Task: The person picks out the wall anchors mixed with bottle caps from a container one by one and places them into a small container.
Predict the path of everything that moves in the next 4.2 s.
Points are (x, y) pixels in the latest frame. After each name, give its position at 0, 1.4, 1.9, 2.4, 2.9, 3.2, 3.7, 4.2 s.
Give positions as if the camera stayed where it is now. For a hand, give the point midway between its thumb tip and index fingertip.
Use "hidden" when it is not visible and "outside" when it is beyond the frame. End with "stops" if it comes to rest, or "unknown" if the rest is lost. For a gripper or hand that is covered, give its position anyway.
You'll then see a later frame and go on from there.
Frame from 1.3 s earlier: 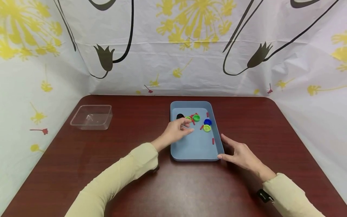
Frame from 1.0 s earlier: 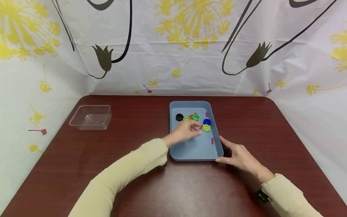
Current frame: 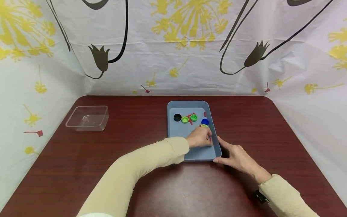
red wall anchor: (210, 139) (205, 126) (136, 103) (96, 109) (98, 115) hidden hidden hidden
left hand: (215, 140) (209, 127) (142, 104) (102, 110) (103, 116) (102, 117) (120, 107) (182, 114)

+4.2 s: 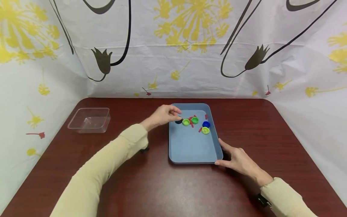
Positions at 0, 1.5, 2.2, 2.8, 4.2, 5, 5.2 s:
red wall anchor: (200, 130) (201, 129) (202, 128) (190, 110) (92, 118) (95, 130) (95, 130)
left hand: (184, 116) (204, 130) (204, 129) (194, 111) (98, 118) (162, 107) (183, 109)

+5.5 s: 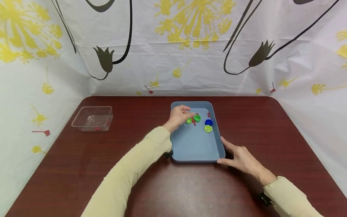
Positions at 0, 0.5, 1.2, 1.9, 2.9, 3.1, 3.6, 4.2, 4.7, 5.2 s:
red wall anchor: (195, 124) (195, 124) (196, 122) (195, 122) (199, 116) (184, 111) (112, 105) (97, 114) (105, 116) (105, 116)
left hand: (195, 112) (199, 120) (199, 121) (198, 123) (201, 116) (187, 111) (119, 104) (100, 113) (144, 103) (190, 110)

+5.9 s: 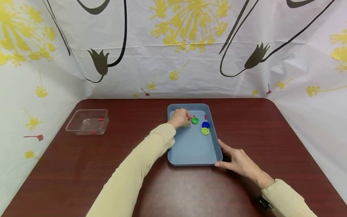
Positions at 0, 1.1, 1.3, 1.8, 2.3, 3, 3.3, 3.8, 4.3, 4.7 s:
red wall anchor: (190, 121) (190, 121) (190, 121) (189, 121) (189, 122) (188, 126) (192, 127) (188, 123) (137, 112) (100, 113)
left hand: (194, 121) (192, 123) (192, 123) (191, 123) (191, 124) (193, 131) (196, 131) (191, 124) (141, 114) (104, 113)

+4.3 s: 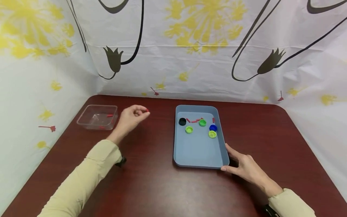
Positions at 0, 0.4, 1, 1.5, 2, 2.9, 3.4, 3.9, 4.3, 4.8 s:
red wall anchor: (147, 111) (112, 109) (104, 114) (104, 121) (104, 128) stops
left hand: (151, 112) (115, 109) (108, 114) (136, 107) (190, 109) (194, 116) (195, 117) (192, 121) (190, 121) (187, 120)

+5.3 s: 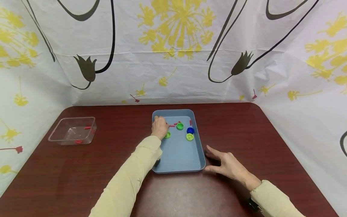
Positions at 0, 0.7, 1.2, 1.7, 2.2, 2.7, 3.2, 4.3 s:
red wall anchor: (166, 124) (165, 119) (155, 113) (91, 113) (75, 127) (81, 137) stops
left hand: (170, 125) (171, 119) (159, 112) (95, 112) (78, 124) (140, 110) (167, 116) (175, 125)

